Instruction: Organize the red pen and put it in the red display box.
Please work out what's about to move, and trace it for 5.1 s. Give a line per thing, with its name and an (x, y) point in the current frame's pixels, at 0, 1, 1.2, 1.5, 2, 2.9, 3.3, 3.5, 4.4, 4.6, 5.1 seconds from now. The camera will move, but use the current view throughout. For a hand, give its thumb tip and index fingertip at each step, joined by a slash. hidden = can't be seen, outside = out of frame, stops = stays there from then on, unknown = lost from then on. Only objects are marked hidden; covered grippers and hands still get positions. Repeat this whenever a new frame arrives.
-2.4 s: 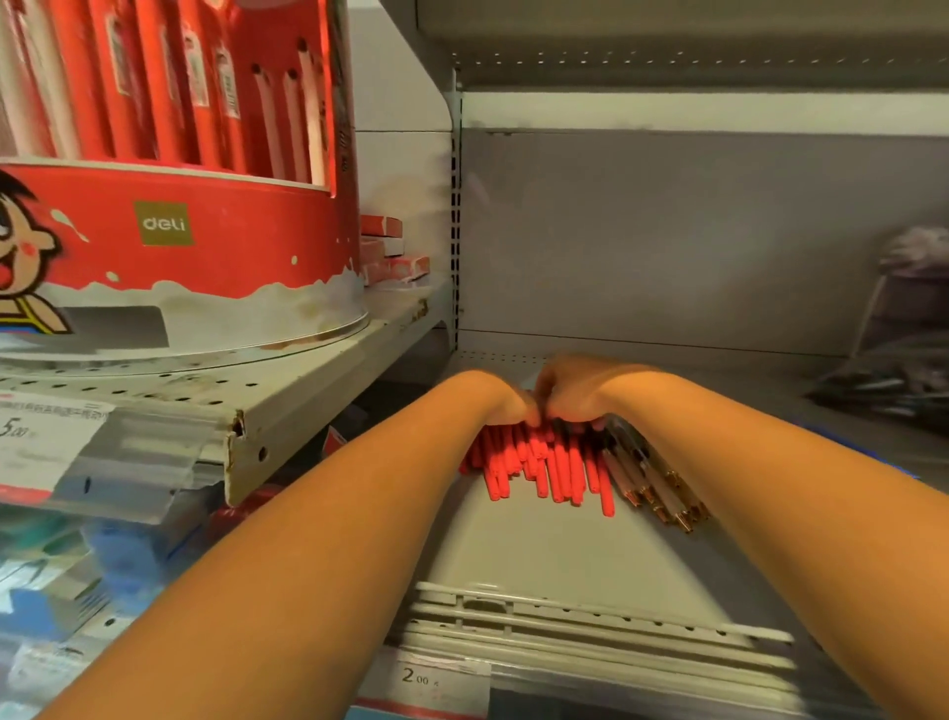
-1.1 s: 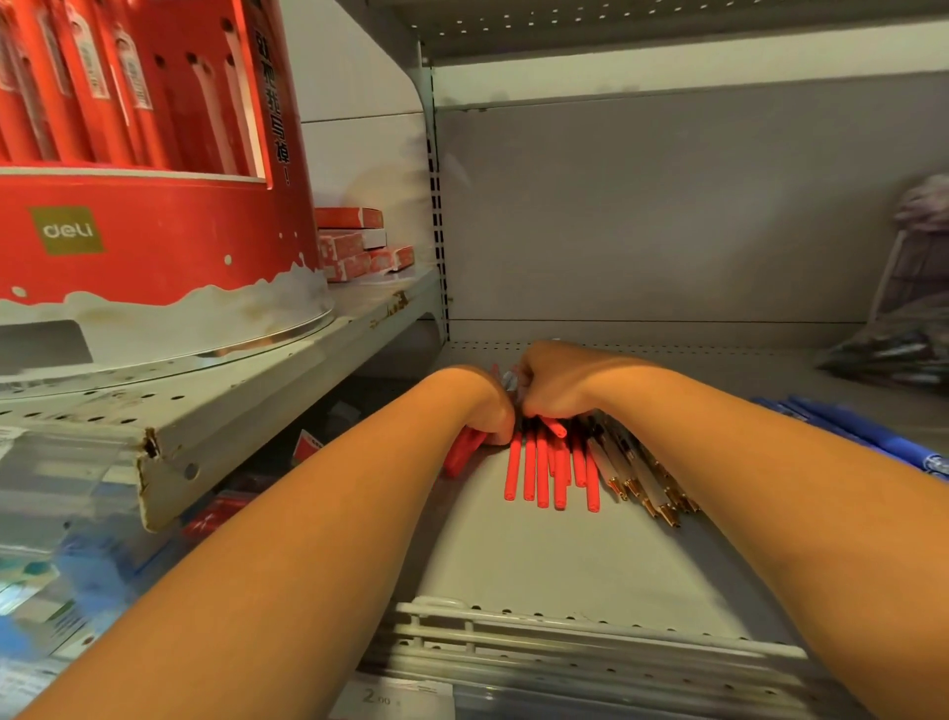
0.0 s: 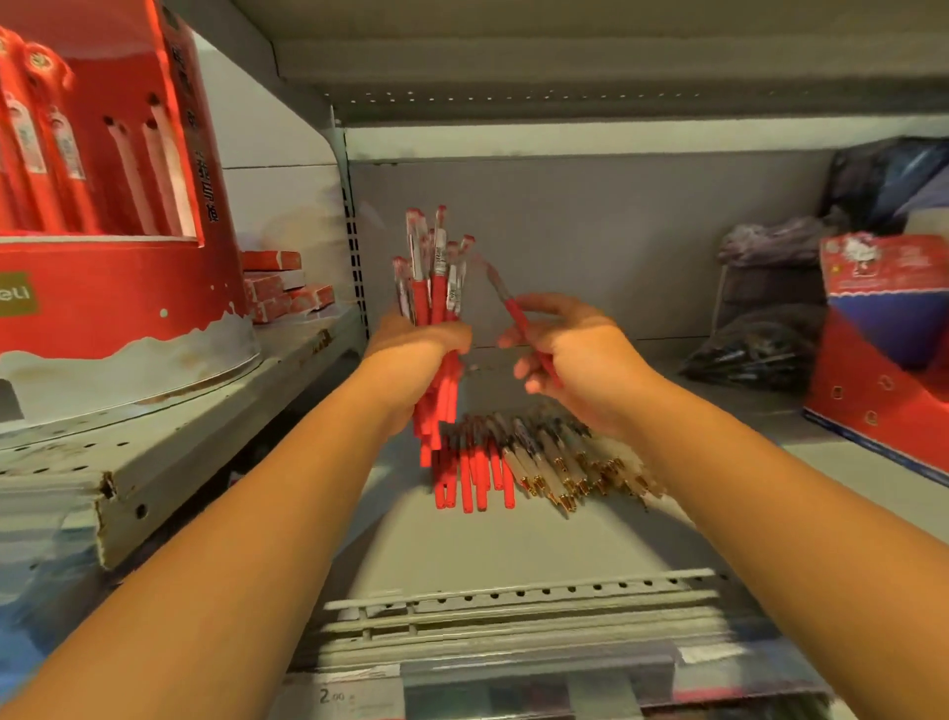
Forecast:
bunch of red pens: (433, 334) outside outside outside (881, 259) (891, 306) (898, 308) (879, 295) (896, 287) (894, 293) (899, 304)
red pen with clear cap: (515, 312) outside outside outside outside outside stops
red pen with clear cap: hidden hidden hidden hidden hidden hidden (928, 315) (937, 318) (914, 334) (893, 339) outside
left hand: (467, 348)/(460, 349) outside outside outside (908, 281)/(895, 272) (923, 322)/(928, 308) (941, 308)/(939, 292) (907, 299)/(909, 289) (936, 294)/(919, 280) (925, 298)/(924, 285) (943, 310)/(926, 302)
right hand: (525, 334)/(513, 308) outside outside outside (893, 290)/(927, 249) (902, 293)/(894, 275) (917, 283)/(893, 273) (921, 274)/(922, 262) (886, 313)/(907, 287) (885, 321)/(878, 296) (944, 269)/(927, 257)

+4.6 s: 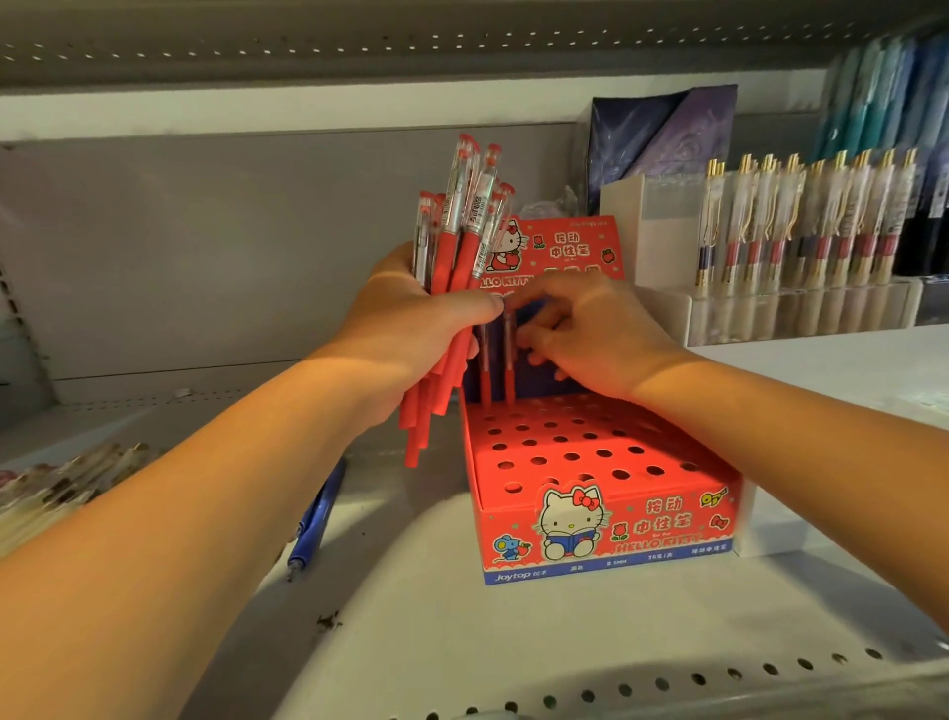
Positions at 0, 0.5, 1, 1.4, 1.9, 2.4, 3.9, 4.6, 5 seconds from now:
bunch of red pens: (448, 297) (458, 312) (450, 323) (425, 309) (439, 311) (452, 307) (458, 305) (462, 311) (466, 312)
red pen with clear cap: hidden (492, 292) (518, 291) (552, 312) (545, 332) (532, 352) stops
red pen with clear cap: hidden hidden hidden hidden hidden (491, 290) (564, 325) (559, 352) (559, 352)
left hand: (498, 302)/(480, 284) (515, 319)/(494, 308) (496, 331)/(472, 312) (468, 313)/(449, 292) (503, 311)/(469, 293) (513, 307)/(482, 290) (510, 301)/(486, 288) (515, 307)/(492, 293) (522, 298)/(502, 299)
right hand: (525, 332)/(502, 299) (510, 262)/(508, 246) (555, 253)/(554, 223) (562, 274)/(565, 226) (558, 303)/(542, 266) (525, 253)/(522, 232) (553, 278)/(575, 239) (570, 282)/(548, 274) (530, 263)/(536, 236)

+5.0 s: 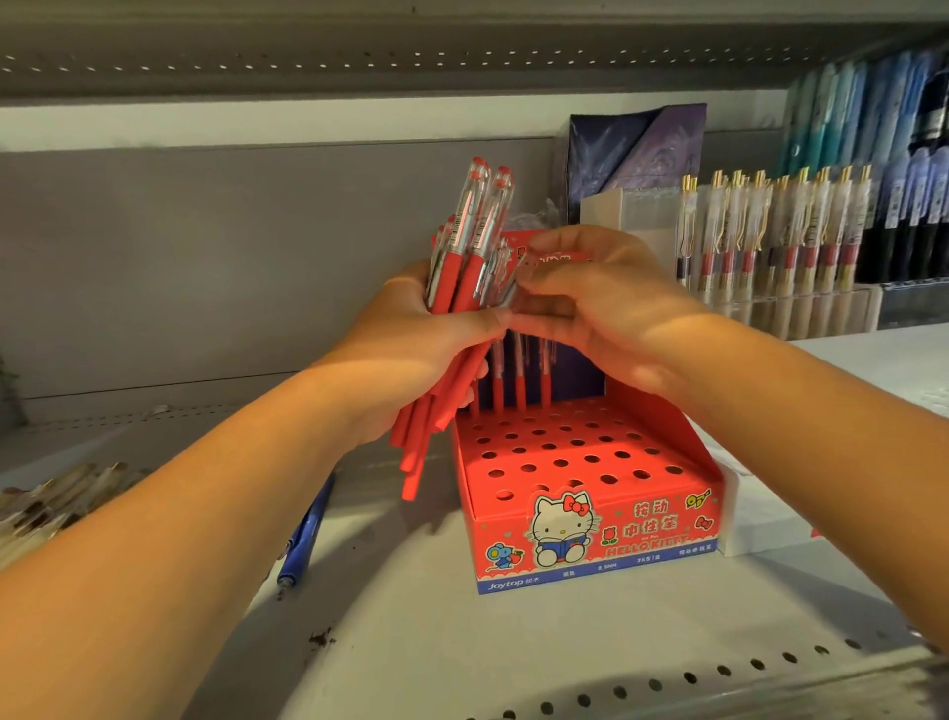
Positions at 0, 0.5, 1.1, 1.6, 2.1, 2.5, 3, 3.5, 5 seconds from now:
bunch of red pens: (454, 324) (434, 316) (432, 312) (437, 316) (452, 322) (425, 306) (431, 311) (435, 316) (413, 310)
red pen with clear cap: (489, 327) (561, 322) (567, 350) (572, 356) stops
red pen with clear cap: hidden hidden hidden hidden (486, 326) (535, 301) (580, 327) (587, 349) (588, 381)
left hand: (508, 309)/(489, 310) (471, 313)/(462, 307) (468, 313)/(462, 304) (474, 318)/(470, 306) (502, 323)/(496, 306) (474, 300)/(471, 276) (475, 305)/(470, 289) (479, 312)/(476, 296) (447, 309)/(440, 281)
right hand: (515, 275)/(520, 248) (572, 266)/(560, 227) (578, 297)/(547, 277) (602, 298)/(568, 283) (503, 271)/(512, 243) (554, 237)/(547, 202) (577, 278)/(555, 251) (605, 298)/(578, 280) (539, 249)/(541, 229)

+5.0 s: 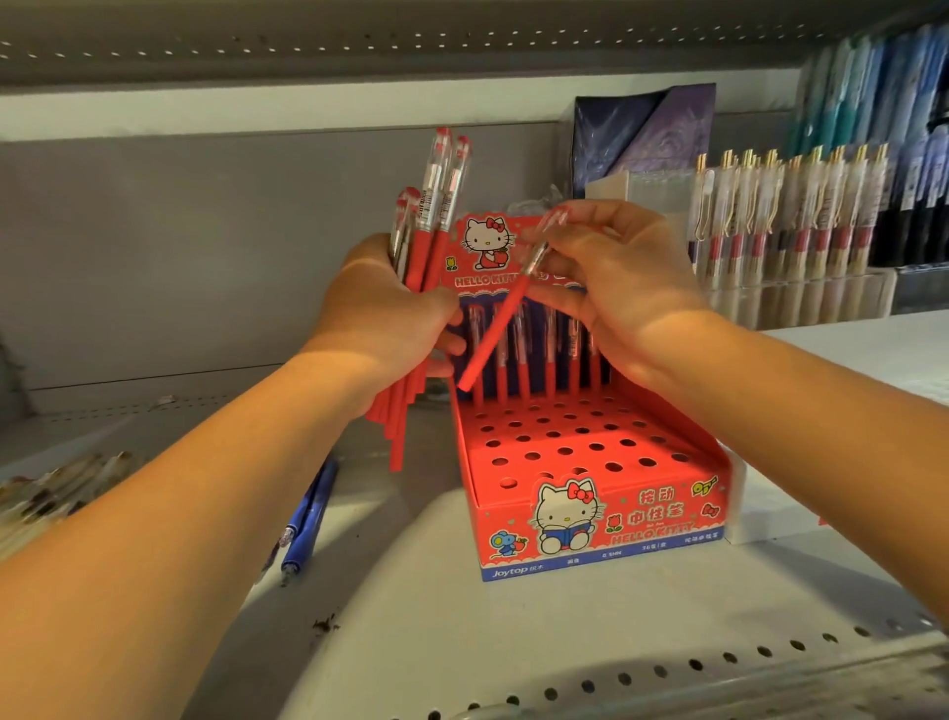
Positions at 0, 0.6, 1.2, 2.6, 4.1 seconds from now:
bunch of red pens: (415, 297) (424, 295) (436, 299) (432, 307) (421, 286)
red pen with clear cap: (512, 300) (501, 343) (477, 370) stops
red pen with clear cap: hidden hidden hidden (528, 329) (504, 363)
left hand: (449, 296)/(442, 267) (456, 303)/(457, 281) (477, 302)/(474, 288) (490, 265)/(466, 282) (479, 247)/(479, 262)
right hand: (543, 234)/(545, 213) (502, 289)/(520, 260) (483, 340)/(470, 311) (527, 269)/(547, 241) (500, 271)/(495, 253)

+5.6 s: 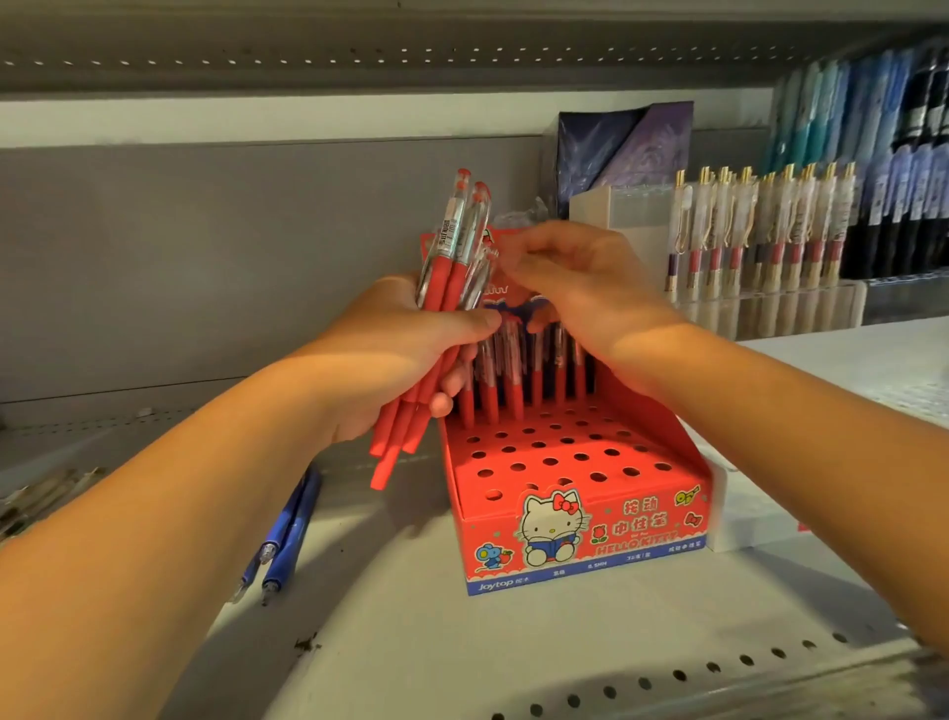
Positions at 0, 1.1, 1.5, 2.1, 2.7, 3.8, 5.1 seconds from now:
red pen with clear cap: hidden (551, 302) (544, 335) (544, 367) stops
red pen with clear cap: hidden hidden hidden hidden hidden (559, 328) (566, 363)
left hand: (499, 317)/(470, 333) (457, 319)/(458, 322) (464, 314)/(462, 316) (477, 309)/(469, 317) (512, 311)/(504, 308) (483, 307)/(484, 305) (497, 298)/(490, 304)
right hand: (499, 261)/(497, 256) (533, 242)/(547, 224) (521, 267)/(536, 257) (522, 300)/(549, 317) (480, 289)/(482, 287) (553, 247)/(546, 240) (529, 277)/(511, 262)

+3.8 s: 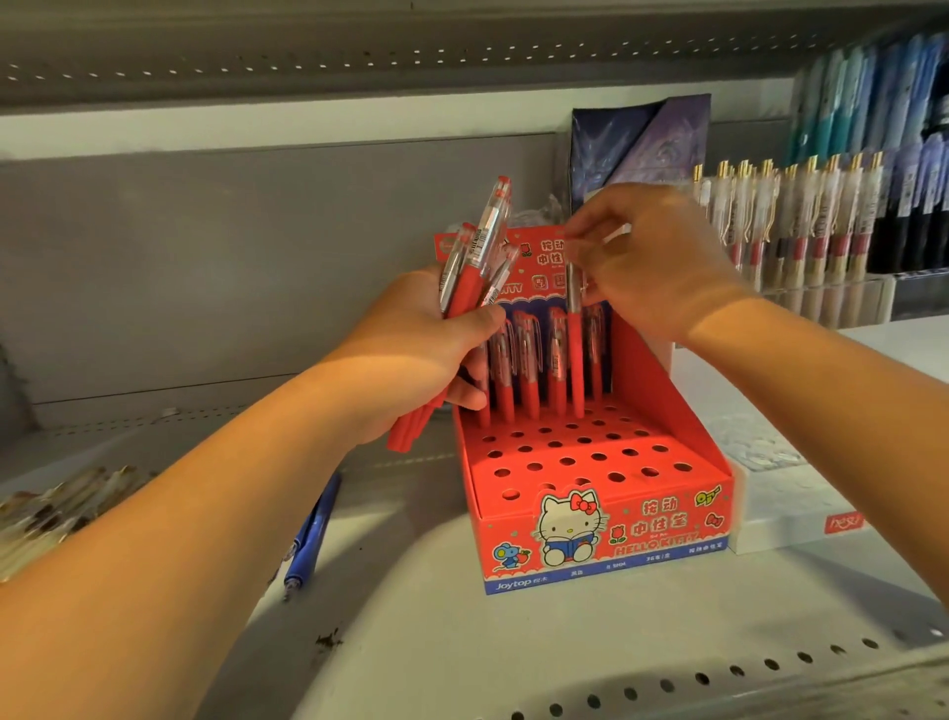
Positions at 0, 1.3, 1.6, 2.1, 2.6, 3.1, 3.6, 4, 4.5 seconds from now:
red pen with clear cap: (575, 327) (582, 362) stops
red pen with clear cap: hidden hidden (494, 318) (514, 292) (585, 308) (599, 342) (608, 355) (610, 360) (605, 380)
left hand: (498, 306)/(499, 304) (512, 297)/(505, 303) (522, 289)/(521, 296) (501, 281)/(497, 298) (492, 257)/(468, 304) (484, 252)/(493, 295) (490, 258)/(493, 300) (492, 262)/(493, 303) (501, 254)/(506, 295)
right hand: (568, 245)/(561, 237) (544, 276)/(526, 261) (518, 255)/(514, 239) (564, 206)/(568, 191) (579, 226)/(579, 211) (576, 278)/(577, 261) (608, 288)/(599, 267) (593, 289)/(591, 269) (508, 243)/(524, 211)

